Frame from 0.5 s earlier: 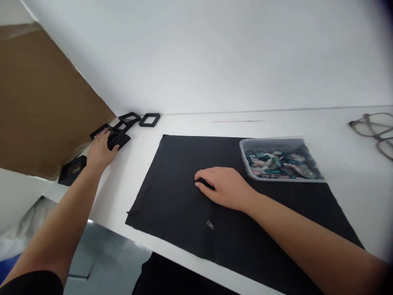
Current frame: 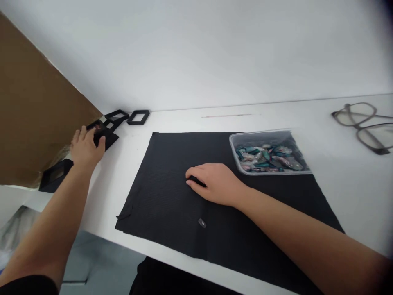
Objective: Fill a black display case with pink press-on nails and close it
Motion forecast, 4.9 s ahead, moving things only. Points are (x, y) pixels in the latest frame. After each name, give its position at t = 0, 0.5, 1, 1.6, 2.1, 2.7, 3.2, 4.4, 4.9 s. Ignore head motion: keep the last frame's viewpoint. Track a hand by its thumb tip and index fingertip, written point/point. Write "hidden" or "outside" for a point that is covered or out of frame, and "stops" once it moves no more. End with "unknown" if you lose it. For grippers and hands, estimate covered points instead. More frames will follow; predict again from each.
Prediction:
small translucent press-on nail: (202, 223) (202, 223) (202, 221) (202, 220) (200, 210) hidden hidden hidden hidden
left hand: (106, 137)/(97, 127) (157, 161)/(153, 144) (206, 227)/(211, 210) (200, 220)/(198, 218) (200, 211)/(201, 201) (197, 173)/(193, 171) (187, 166)/(186, 170) (189, 172)/(189, 170) (190, 174)/(189, 173)
right hand: (189, 181)/(189, 180) (189, 181)/(189, 180) (190, 180)/(189, 180) (189, 180)/(186, 178) (189, 180)/(187, 178) (191, 179)/(195, 180) (191, 175)/(192, 176) (194, 172)/(191, 167) (194, 173)/(192, 169)

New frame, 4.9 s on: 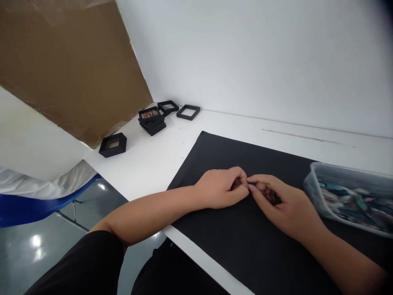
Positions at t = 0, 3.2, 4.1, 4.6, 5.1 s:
empty black hinged display case: (189, 112) (276, 161) (290, 193) (279, 207) (258, 184)
left hand: (248, 187)/(244, 185) (253, 173)/(248, 157) (273, 247)/(272, 175) (260, 236)/(279, 169) (270, 210)/(252, 178)
right hand: (252, 187)/(247, 181) (297, 185)/(299, 148) (249, 184)/(258, 209) (239, 202)/(262, 233) unknown

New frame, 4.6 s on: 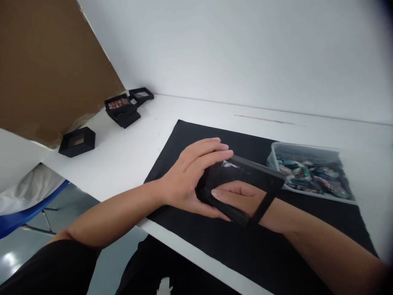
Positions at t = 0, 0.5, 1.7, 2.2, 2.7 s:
empty black hinged display case: (240, 188) (224, 169) (225, 174) (218, 177) (211, 167)
left hand: (226, 217)/(237, 152) (232, 193)/(219, 163) (228, 191)/(225, 165) (222, 220)/(231, 149) (196, 167)/(217, 161)

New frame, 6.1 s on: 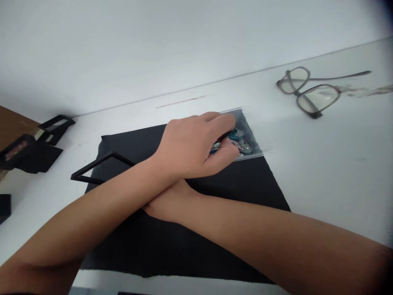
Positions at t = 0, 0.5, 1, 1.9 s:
empty black hinged display case: (110, 170) (113, 170) (130, 183) (125, 172)
blue press-on nail: (216, 146) (141, 193) (108, 196) (86, 235)
left hand: (221, 139)/(220, 142) (130, 190)/(139, 189) (102, 192)/(109, 189) (97, 221)/(91, 230)

